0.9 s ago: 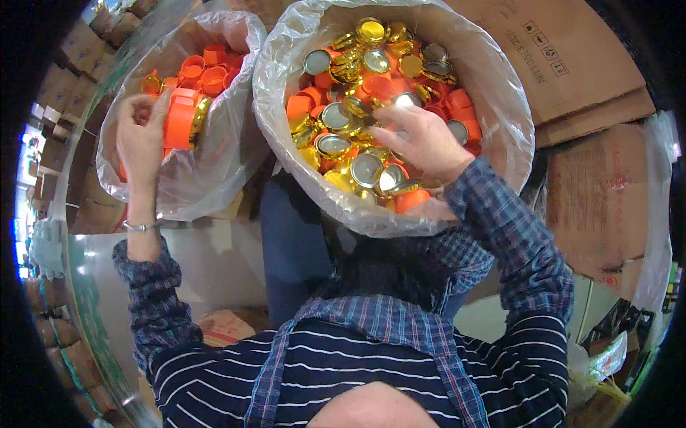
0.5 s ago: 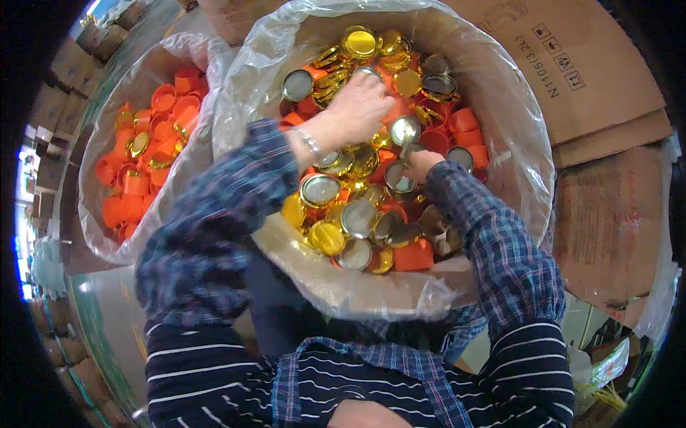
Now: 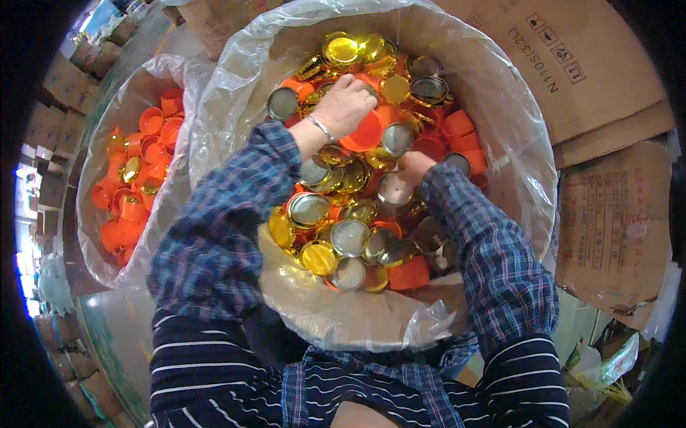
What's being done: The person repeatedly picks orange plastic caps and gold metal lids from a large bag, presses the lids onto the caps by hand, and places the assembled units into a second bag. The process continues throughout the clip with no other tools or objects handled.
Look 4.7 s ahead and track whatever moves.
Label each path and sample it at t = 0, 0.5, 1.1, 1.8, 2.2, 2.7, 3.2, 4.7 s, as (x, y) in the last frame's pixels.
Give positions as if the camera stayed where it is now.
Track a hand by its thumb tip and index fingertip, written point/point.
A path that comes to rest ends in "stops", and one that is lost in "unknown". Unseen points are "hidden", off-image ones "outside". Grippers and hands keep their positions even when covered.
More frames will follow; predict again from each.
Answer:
orange plastic cap: (366, 128) (324, 259) (359, 352) (353, 340) (341, 343) (293, 352) (240, 354) hidden
gold metal lid: (396, 188) (379, 225) (403, 346) (395, 311) (387, 307) (337, 295) (281, 337) hidden
orange plastic cap: hidden hidden hidden hidden hidden (351, 253) (351, 253) (396, 143)
gold metal lid: (457, 166) (457, 166) (457, 166) (457, 166) (457, 166) (457, 166) (457, 166) (449, 154)
left hand: (362, 110)/(364, 106) (347, 241)/(354, 217) (330, 273)/(360, 258) (340, 319)/(356, 293) (314, 306)/(355, 293) (273, 347)/(306, 304) (216, 279)/(259, 264) (380, 123)/(382, 117)
right hand: (401, 175)/(402, 172) (375, 273)/(424, 242) (388, 372)/(386, 310) (384, 328)/(399, 268) (361, 326)/(388, 263) (327, 326)/(347, 264) (264, 361)/(242, 341) (457, 140)/(457, 133)

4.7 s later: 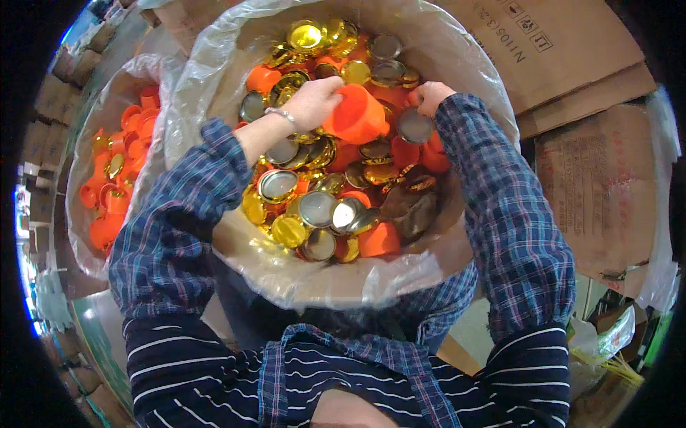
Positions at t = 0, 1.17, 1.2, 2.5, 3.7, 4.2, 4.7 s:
orange plastic cap: (357, 114) (312, 289) (314, 290) (327, 251) hidden hidden hidden
gold metal lid: (415, 125) (297, 413) (301, 413) (329, 290) hidden hidden hidden
orange plastic cap: (405, 152) (405, 152) (405, 152) (405, 152) (405, 152) (409, 145) (328, 190)
gold metal lid: hidden hidden hidden hidden hidden (431, 126) (408, 157)
left hand: (340, 97)/(342, 92) (307, 269)/(315, 239) (298, 262)/(311, 236) (291, 314)/(313, 269) (326, 137)/(321, 121) (405, 166)/(405, 166) (304, 132)/(333, 128)
right hand: (421, 110)/(421, 104) (320, 334)/(327, 268) (319, 332)/(329, 270) (362, 240)/(344, 200) (417, 161)/(416, 148) (438, 112)/(439, 107) (404, 173)/(420, 148)

